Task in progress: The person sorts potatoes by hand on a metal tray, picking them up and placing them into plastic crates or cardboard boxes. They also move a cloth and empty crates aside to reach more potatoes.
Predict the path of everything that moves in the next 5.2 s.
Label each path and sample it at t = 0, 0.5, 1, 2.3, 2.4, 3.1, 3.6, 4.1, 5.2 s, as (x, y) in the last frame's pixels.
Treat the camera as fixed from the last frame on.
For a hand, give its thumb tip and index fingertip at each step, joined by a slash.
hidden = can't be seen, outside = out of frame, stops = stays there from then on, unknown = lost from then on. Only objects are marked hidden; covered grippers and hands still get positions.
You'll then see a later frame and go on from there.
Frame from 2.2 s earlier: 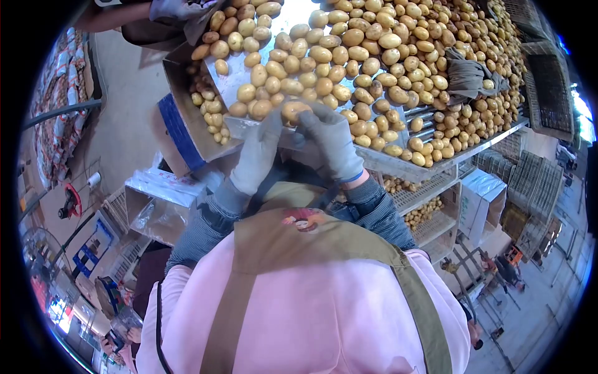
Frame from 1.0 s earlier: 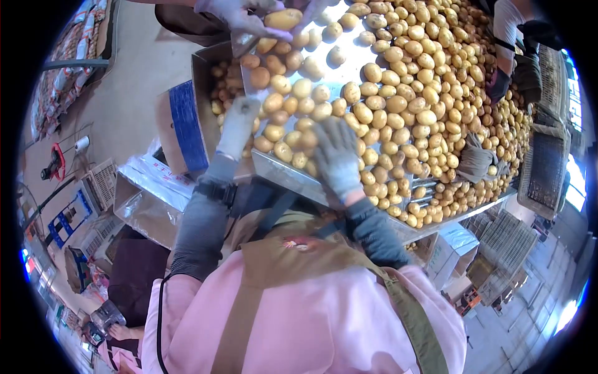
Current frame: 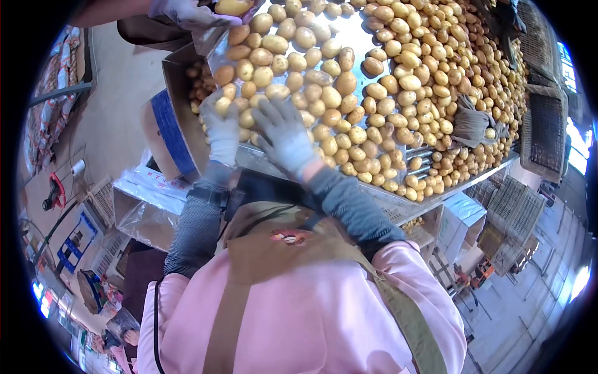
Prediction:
left hand: (234, 104)/(221, 93) (232, 111)/(240, 113) (258, 125)/(255, 109) (228, 120)/(226, 113) (229, 113)/(223, 107) (227, 114)/(210, 103) (211, 112)/(219, 109) (273, 145)/(291, 152) (299, 69)/(305, 60)
right hand: (264, 134)/(262, 113) (316, 113)/(318, 99) (312, 74)/(303, 57) (292, 148)/(295, 119) (281, 136)/(280, 108) (321, 140)/(329, 114) (344, 108)/(362, 89) (291, 163)/(302, 132) (412, 99)/(428, 91)

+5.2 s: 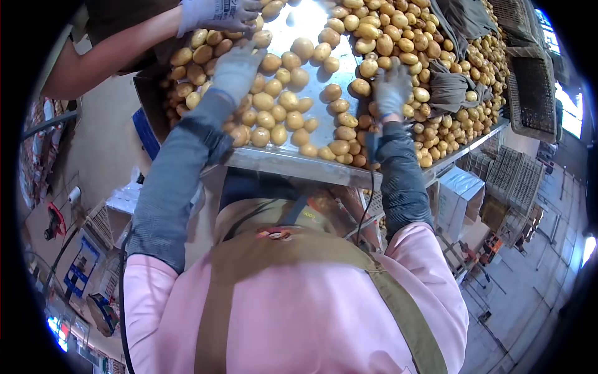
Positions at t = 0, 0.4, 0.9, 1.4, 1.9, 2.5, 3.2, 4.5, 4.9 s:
handful of large potatoes: hidden hidden hidden hidden hidden hidden (376, 141) (368, 152) (370, 145)
left hand: (254, 60)/(260, 50) (248, 77)/(256, 72) (260, 119)/(267, 124) (312, 123)/(312, 105) (276, 139)/(281, 116) (295, 129)/(306, 119) (370, 54)/(373, 34) (373, 84)/(374, 71) (380, 93)/(373, 86)
right hand: (379, 70)/(394, 61) (348, 114)/(352, 96) (288, 127)/(295, 99) (397, 224)/(417, 225) (350, 101)/(353, 87) (351, 56)/(352, 43) (385, 132)/(376, 121) (350, 143)/(377, 134) (359, 133)/(375, 118)

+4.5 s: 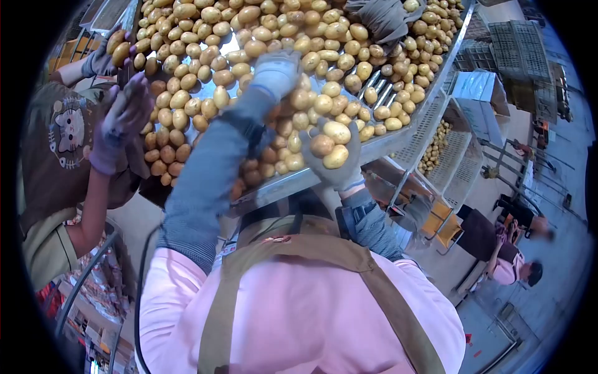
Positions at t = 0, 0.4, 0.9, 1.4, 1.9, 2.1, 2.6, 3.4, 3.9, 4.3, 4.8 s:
handful of large potatoes: (331, 144) (332, 134) (307, 133) (308, 151) (300, 136) (301, 137) (299, 130) (390, 159) (528, 132) hidden hidden
left hand: (304, 71)/(297, 58) (304, 83)/(300, 77) (287, 131)/(287, 107) (263, 94)/(266, 75) (267, 128)/(275, 109) (274, 130)/(279, 108) (304, 162)/(298, 129) (345, 155)/(347, 123) (352, 164)/(348, 150) (238, 221)/(229, 215) (211, 211)/(207, 195)
right hand: (309, 148)/(330, 121) (313, 132)/(321, 106) (293, 146)/(305, 111) (303, 150)/(302, 125) (280, 156)/(305, 119) (281, 153)/(303, 115) (289, 140)/(298, 117) (415, 144)/(401, 143) (515, 130)/(520, 130) (358, 140)/(351, 127) (226, 168)/(220, 173)

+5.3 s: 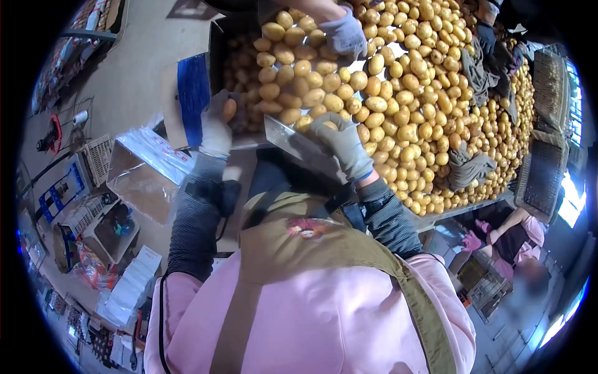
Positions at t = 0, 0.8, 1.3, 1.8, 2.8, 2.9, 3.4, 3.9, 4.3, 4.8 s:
left hand: (236, 99)/(233, 91) (259, 74)/(262, 63) (262, 56)/(264, 48) (267, 65)/(263, 63) (286, 94)/(263, 78) (274, 91)/(252, 81) (277, 105)/(259, 85) (282, 106)/(277, 86) (332, 135)/(334, 120) (323, 124)/(328, 124)
right hand: (314, 128)/(316, 124) (325, 67)/(330, 56) (294, 71)/(293, 62) (310, 79)/(315, 65) (310, 136)/(320, 111) (304, 132)/(310, 110) (320, 137)/(325, 111) (360, 108)/(373, 91) (346, 79)/(353, 71) (382, 131)/(397, 118)

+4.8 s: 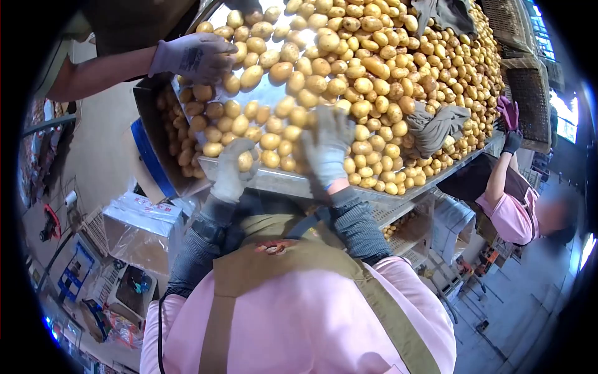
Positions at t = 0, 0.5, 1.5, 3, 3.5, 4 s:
left hand: (245, 149)/(252, 146) (291, 80)/(290, 58) (335, 153)/(349, 132) (304, 207)/(310, 195) (194, 154)/(191, 142) (183, 131)/(185, 124)
right hand: (309, 130)/(321, 110) (313, 66)/(326, 49) (339, 136)/(338, 121) (455, 239)/(451, 228) (244, 159)/(240, 128) (230, 132)/(228, 101)

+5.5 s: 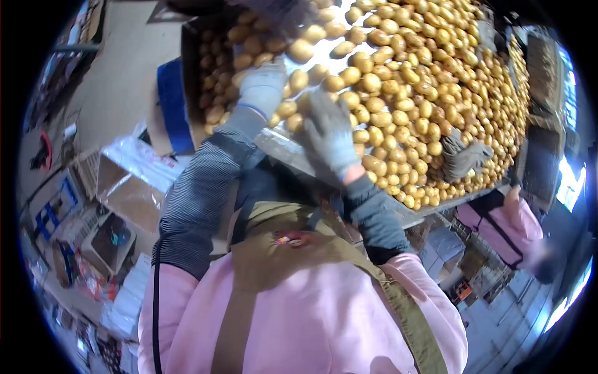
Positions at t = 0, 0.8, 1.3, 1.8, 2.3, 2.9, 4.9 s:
cardboard box with clear plastic liner: (138, 181) (138, 181) (138, 181) (138, 181) (138, 181) (138, 181) (217, 177)
left hand: (284, 76)/(276, 70) (401, 72)/(406, 62) (394, 61)/(394, 50) (404, 68)/(396, 56) (388, 57)/(388, 45) (397, 177)/(400, 164) (212, 105)/(203, 97)
right hand: (309, 120)/(318, 93) (424, 234)/(429, 230) (401, 100)/(405, 98) (424, 70)/(424, 68) (405, 235)/(413, 229) (410, 176)/(410, 157) (362, 193)/(372, 168)

